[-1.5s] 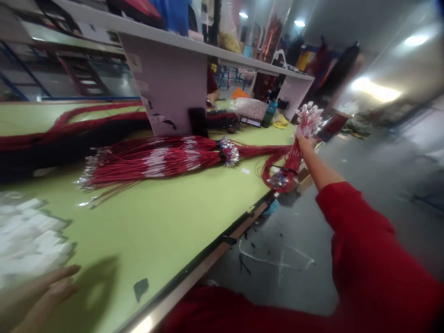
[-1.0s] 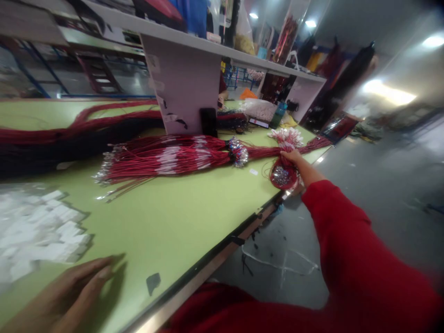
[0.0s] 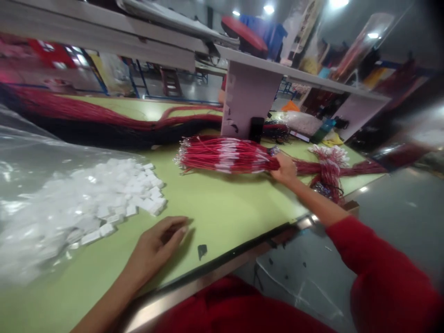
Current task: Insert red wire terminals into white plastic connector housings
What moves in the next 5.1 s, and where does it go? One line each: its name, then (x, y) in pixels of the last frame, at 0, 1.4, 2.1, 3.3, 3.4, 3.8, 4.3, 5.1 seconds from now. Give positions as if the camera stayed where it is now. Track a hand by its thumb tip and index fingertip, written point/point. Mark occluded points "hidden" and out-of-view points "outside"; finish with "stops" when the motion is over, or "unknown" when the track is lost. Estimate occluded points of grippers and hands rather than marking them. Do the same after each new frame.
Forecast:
red wire bundle with metal terminals: (230, 157) (250, 204) (246, 200) (247, 202) (246, 202) (244, 202) (244, 203) (248, 203)
white connector housing: hidden hidden hidden hidden (139, 223) (154, 244) (160, 256) (159, 261)
left hand: (191, 230)/(189, 223) (196, 264)/(200, 245) (173, 243)/(184, 219) (149, 220)/(151, 220) (148, 224)/(149, 222) (154, 250)/(156, 240) (163, 260)/(161, 253) (150, 212)/(153, 214)
right hand: (267, 166)/(269, 160) (217, 232)/(210, 232) (181, 240)/(195, 245) (182, 233)/(191, 231) (179, 235)/(190, 233) (178, 237)/(188, 238) (181, 247)/(189, 247) (183, 228)/(198, 234)

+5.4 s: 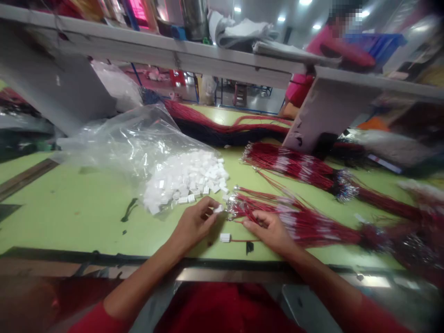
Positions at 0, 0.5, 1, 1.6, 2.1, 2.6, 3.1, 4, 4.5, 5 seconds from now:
clear plastic bag of white housings: (148, 157) (148, 157) (148, 157) (148, 157) (148, 157) (148, 157) (148, 157) (148, 157) (148, 157) (118, 168)
white connector housing: (218, 209) (223, 224) (224, 231) (225, 226) stops
white connector housing: hidden hidden hidden hidden (219, 204) (223, 225) (222, 237) (226, 240) (223, 235) (223, 235)
left hand: (217, 213)/(218, 210) (225, 228)/(228, 220) (225, 234)/(227, 226) (223, 211)/(227, 207) (221, 208)/(221, 204) (229, 228)/(227, 223) (229, 236)/(231, 237) (235, 246)/(232, 243) (231, 176)/(227, 165) (201, 195)/(198, 181)
right hand: (243, 222)/(246, 228) (243, 226)/(246, 229) (245, 229)/(249, 235) (246, 219)/(244, 221) (243, 221)/(249, 223) (243, 229)/(246, 234) (241, 236)/(246, 242) (241, 231)/(242, 237) (242, 217)/(241, 224) (240, 223)/(247, 238)

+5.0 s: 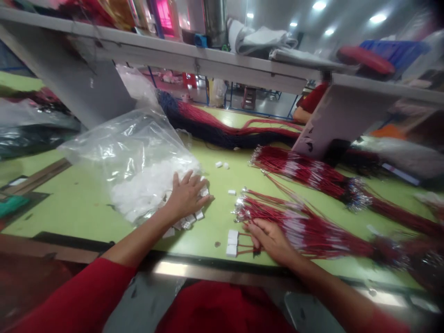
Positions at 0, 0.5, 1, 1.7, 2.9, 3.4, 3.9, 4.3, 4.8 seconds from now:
white connector housing: hidden (228, 201) (228, 232) (228, 239) (232, 249) (229, 244) stops
white connector housing: hidden hidden hidden hidden hidden hidden (223, 193) (224, 217) (229, 235)
left hand: (210, 195)/(207, 181) (227, 204)/(229, 201) (230, 237)/(232, 226) (232, 244)/(234, 237) (235, 254)/(236, 246) (225, 186)/(228, 174) (223, 191)/(226, 193) (226, 217)/(228, 208) (230, 236)/(232, 229)
right hand: (248, 225)/(254, 241) (247, 225)/(255, 230) (247, 238)/(251, 242) (248, 247)/(256, 251) (245, 253)/(257, 258) (249, 217)/(251, 228) (249, 225)/(253, 242) (248, 232)/(252, 239) (245, 243)/(249, 246)

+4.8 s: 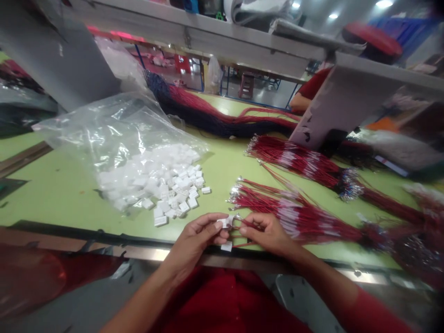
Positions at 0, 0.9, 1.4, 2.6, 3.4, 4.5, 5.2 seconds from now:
white connector housing: (223, 223) (226, 234) hidden hidden hidden hidden hidden
white connector housing: (206, 190) (206, 190) (206, 190) (220, 233) (239, 193) stops
left hand: (224, 224)/(226, 217) (230, 236)/(231, 233) (205, 193)/(208, 193) (219, 235)/(226, 230) (176, 216)/(179, 210) (222, 237)/(229, 229) (230, 240)/(236, 233)
right hand: (239, 230)/(243, 233) (237, 232)/(235, 239) (241, 219)/(240, 221) (237, 243)/(241, 249) (239, 227)/(236, 225) (242, 236)/(238, 240) (241, 241)/(237, 249)

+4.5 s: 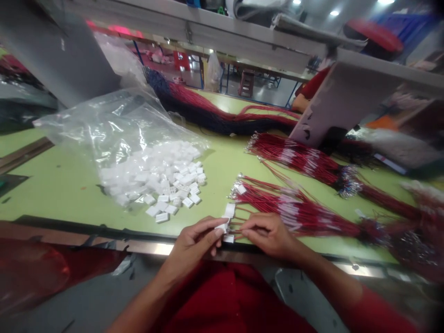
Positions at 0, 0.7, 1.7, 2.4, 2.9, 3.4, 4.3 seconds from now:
white connector housing: (229, 238) (229, 238) (229, 295) (225, 283) stops
white connector housing: (230, 210) (230, 210) (231, 242) (234, 230) stops
white connector housing: hidden hidden (231, 267) (229, 250) stops
white connector housing: hidden hidden (227, 283) (225, 268) stops
left hand: (224, 231)/(231, 223) (232, 234)/(237, 228) (225, 253)/(225, 250) (236, 236)/(241, 240) (241, 230)/(244, 215) (238, 223)/(246, 208) (229, 219)/(232, 214)
right hand: (244, 230)/(240, 234) (242, 236)/(238, 243) (244, 262)/(251, 262) (256, 207)/(253, 196) (258, 207)/(258, 202) (258, 211)/(254, 206) (241, 218)/(252, 215)

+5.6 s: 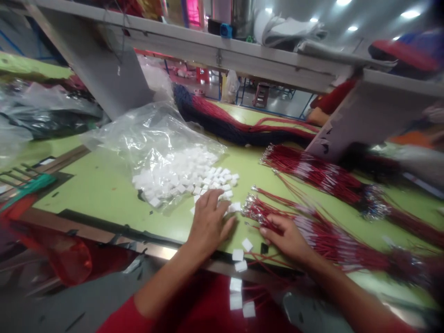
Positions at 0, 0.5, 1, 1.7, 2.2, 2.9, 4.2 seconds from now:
white connector housing: hidden hidden (241, 219) (247, 238) (241, 244) stops
white connector housing: hidden hidden hidden hidden (222, 206) (235, 232) (242, 241)
left hand: (232, 214)/(232, 205) (228, 210)/(237, 204) (237, 222)/(243, 214) (248, 242)/(253, 237) (223, 208)/(222, 208) (231, 236)/(238, 229) (215, 225)/(223, 221)
right hand: (258, 229)/(263, 234) (260, 229)/(266, 234) (259, 231)/(259, 232) (256, 237)/(261, 245) (258, 229)/(262, 243) (258, 239)/(266, 247) (257, 233)/(258, 237)

